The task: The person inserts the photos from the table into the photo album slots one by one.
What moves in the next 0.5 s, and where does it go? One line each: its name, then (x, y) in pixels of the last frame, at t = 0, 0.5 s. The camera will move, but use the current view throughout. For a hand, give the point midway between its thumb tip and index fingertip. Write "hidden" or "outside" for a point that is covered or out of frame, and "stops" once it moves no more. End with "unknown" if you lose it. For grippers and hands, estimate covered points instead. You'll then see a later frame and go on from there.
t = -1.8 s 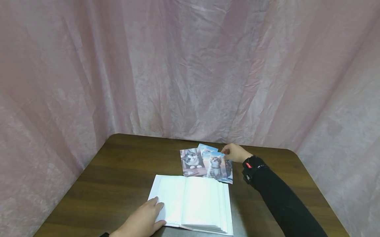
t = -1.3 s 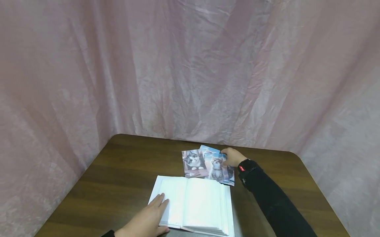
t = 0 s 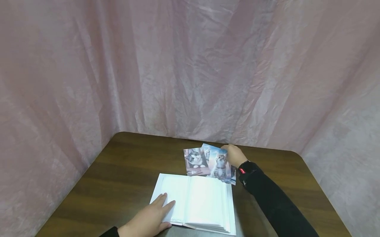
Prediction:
kitten photo with pastel sky: (220, 164) (224, 156)
right hand: (223, 152) (227, 138)

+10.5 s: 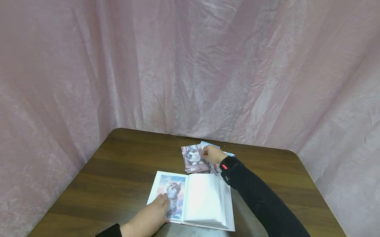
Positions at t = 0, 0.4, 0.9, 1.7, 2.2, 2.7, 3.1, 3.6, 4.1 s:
photo of orange animal in snow: (223, 165) (223, 165) (223, 165) (222, 166) (222, 165) (222, 164) (224, 163) (227, 161) (228, 160)
left hand: (168, 210) (168, 209) (169, 209) (169, 209) (169, 209) (169, 209) (172, 204) (193, 202) (202, 205)
right hand: (200, 157) (215, 156) (224, 154) (224, 155) (224, 156) (226, 151) (229, 149) (232, 147) (234, 145)

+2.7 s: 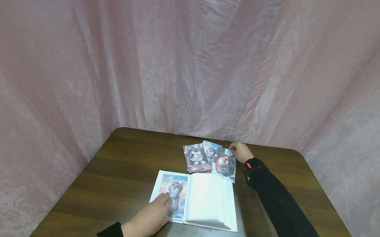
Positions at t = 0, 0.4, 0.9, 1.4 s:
left hand: (170, 209) (173, 204) (194, 203) (204, 206)
right hand: (228, 150) (232, 148) (234, 147) (237, 145)

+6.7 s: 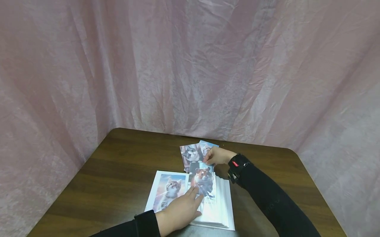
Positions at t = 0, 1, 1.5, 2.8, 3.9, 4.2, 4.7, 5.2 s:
photo of orange animal in snow: (202, 182) (201, 188) (201, 189) (201, 193) (201, 195) stops
right hand: (203, 163) (202, 168) (199, 168) (199, 174) (197, 174) (197, 175) (198, 175) (202, 171)

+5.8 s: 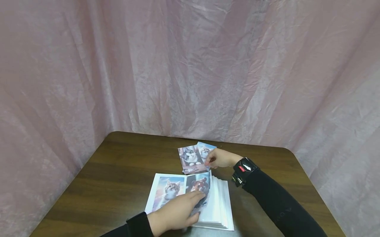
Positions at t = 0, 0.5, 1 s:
photo of orange animal in snow: (198, 193) (189, 186) hidden
white photo album sleeve page: (198, 194) (189, 189) (175, 190)
left hand: (201, 202) (188, 190) (166, 190)

